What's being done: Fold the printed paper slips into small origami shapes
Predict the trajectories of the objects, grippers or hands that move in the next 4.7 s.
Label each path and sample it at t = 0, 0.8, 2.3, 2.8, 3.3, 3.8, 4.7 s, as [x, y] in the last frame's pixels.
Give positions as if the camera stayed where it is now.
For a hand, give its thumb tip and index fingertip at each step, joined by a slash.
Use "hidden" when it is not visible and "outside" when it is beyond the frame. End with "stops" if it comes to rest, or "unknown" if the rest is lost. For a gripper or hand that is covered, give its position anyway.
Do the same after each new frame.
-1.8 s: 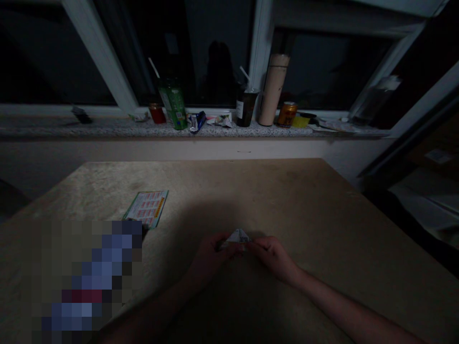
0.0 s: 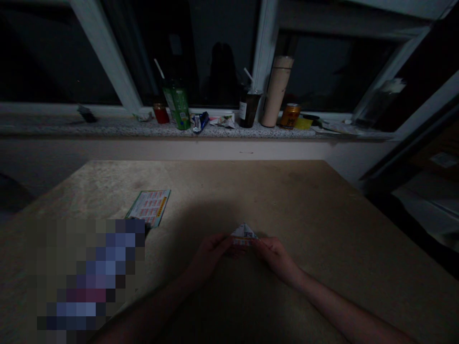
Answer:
left hand: [234, 237]/[241, 243] [227, 227]/[244, 248] [235, 247]/[240, 257] [236, 247]/[242, 257] [232, 246]/[237, 249] [233, 246]/[238, 252] [237, 240]/[239, 252]
right hand: [254, 240]/[257, 259] [246, 242]/[245, 246] [245, 244]/[246, 251] [246, 244]/[247, 251] [248, 242]/[249, 249] [248, 241]/[249, 248] [265, 233]/[262, 235]

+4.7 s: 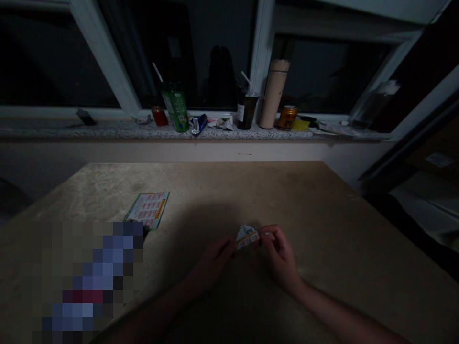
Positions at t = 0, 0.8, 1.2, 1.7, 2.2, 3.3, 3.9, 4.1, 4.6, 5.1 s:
folded printed paper slip: [247, 237] [248, 238] [244, 237] [237, 239] [234, 238] [239, 243] [239, 246] [241, 250] [245, 261] [244, 263]
left hand: [236, 241]/[238, 253] [247, 254]/[252, 245] [244, 252]/[250, 248] [241, 245]/[244, 249] [237, 245]/[240, 247] [247, 252]/[247, 258] [245, 252]/[245, 263] [238, 242]/[244, 263] [240, 248]/[241, 268] [239, 249]/[238, 267]
right hand: [263, 234]/[260, 237] [252, 237]/[252, 231] [250, 241]/[247, 228] [250, 247]/[238, 238] [248, 254]/[234, 248] [242, 246]/[249, 254] [241, 238]/[241, 252] [241, 239]/[239, 255] [241, 242]/[245, 253] [242, 240]/[247, 257]

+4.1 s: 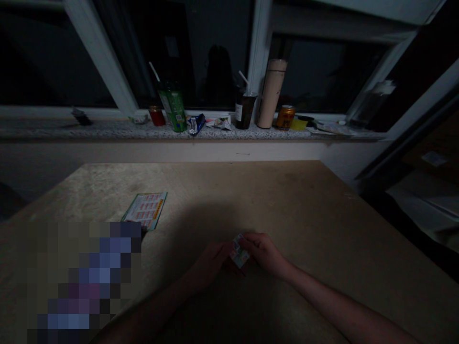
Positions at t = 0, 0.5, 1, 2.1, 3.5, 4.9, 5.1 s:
folded printed paper slip: [240, 249] [243, 261] [242, 262] [235, 244] [238, 253] [239, 249] [239, 249]
left hand: [236, 242]/[242, 263] [238, 248]/[240, 268] [237, 249]/[236, 267] [230, 234]/[235, 252] [240, 253]/[241, 252] [235, 245]/[237, 256] [235, 244]/[238, 255]
right hand: [239, 239]/[238, 254] [239, 242]/[243, 253] [240, 240]/[245, 257] [240, 251]/[240, 233] [242, 249]/[246, 252] [244, 242]/[250, 255] [246, 242]/[250, 257]

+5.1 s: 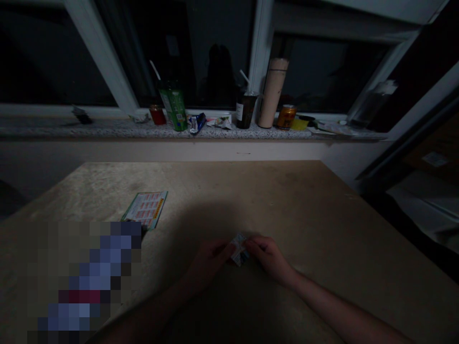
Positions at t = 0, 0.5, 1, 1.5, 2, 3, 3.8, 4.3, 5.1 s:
folded printed paper slip: [239, 248] [239, 250] [238, 257] [240, 260] [241, 256] [239, 252] [240, 254] [243, 260] [242, 265]
left hand: [235, 243]/[237, 255] [234, 244]/[239, 254] [237, 248]/[237, 264] [236, 249]/[234, 268] [232, 248]/[233, 261] [237, 246]/[237, 265] [236, 246]/[234, 271] [239, 252]/[236, 272] [242, 254]/[239, 274]
right hand: [246, 241]/[250, 257] [244, 242]/[248, 259] [239, 252]/[239, 265] [239, 250]/[240, 265] [242, 243]/[239, 258] [242, 245]/[244, 261] [240, 251]/[236, 262] [241, 245]/[245, 260] [240, 243]/[246, 258]

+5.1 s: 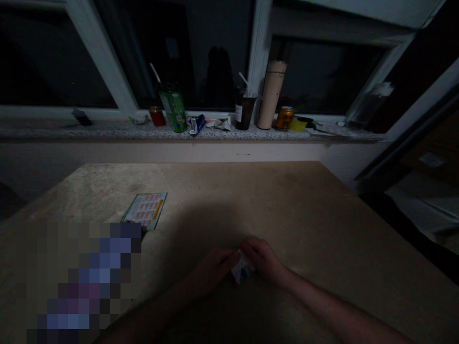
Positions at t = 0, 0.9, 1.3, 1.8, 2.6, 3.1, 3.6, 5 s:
folded printed paper slip: [242, 266] [235, 249] [237, 247] [237, 239] [235, 236] [234, 244] [235, 244] [238, 244]
left hand: [241, 254]/[239, 275] [230, 239]/[234, 250] [229, 241]/[229, 235] [232, 242]/[233, 235] [227, 238]/[231, 234] [228, 238]/[233, 240] [230, 238]/[233, 246] [237, 248]/[241, 258]
right hand: [240, 244]/[245, 259] [240, 244]/[252, 259] [241, 243]/[255, 257] [242, 249]/[241, 241] [238, 258]/[233, 244] [236, 263]/[233, 248] [240, 261]/[233, 250] [245, 241]/[243, 237]

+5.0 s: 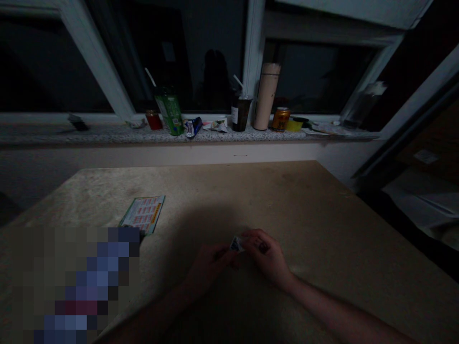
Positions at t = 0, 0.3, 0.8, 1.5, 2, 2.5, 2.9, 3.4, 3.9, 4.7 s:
left hand: [236, 250]/[240, 259] [235, 248]/[239, 258] [234, 246]/[237, 265] [237, 251]/[235, 265] [233, 248]/[233, 265] [232, 247]/[236, 267] [232, 248]/[231, 268] [233, 250]/[235, 269] [236, 251]/[238, 269] [230, 243]/[232, 260]
right hand: [243, 243]/[242, 239] [243, 243]/[241, 244] [242, 243]/[242, 245] [239, 244]/[242, 258] [241, 240]/[242, 253] [241, 239]/[243, 251] [239, 247]/[246, 262] [240, 249]/[247, 264] [241, 246]/[250, 264] [245, 241]/[255, 256]

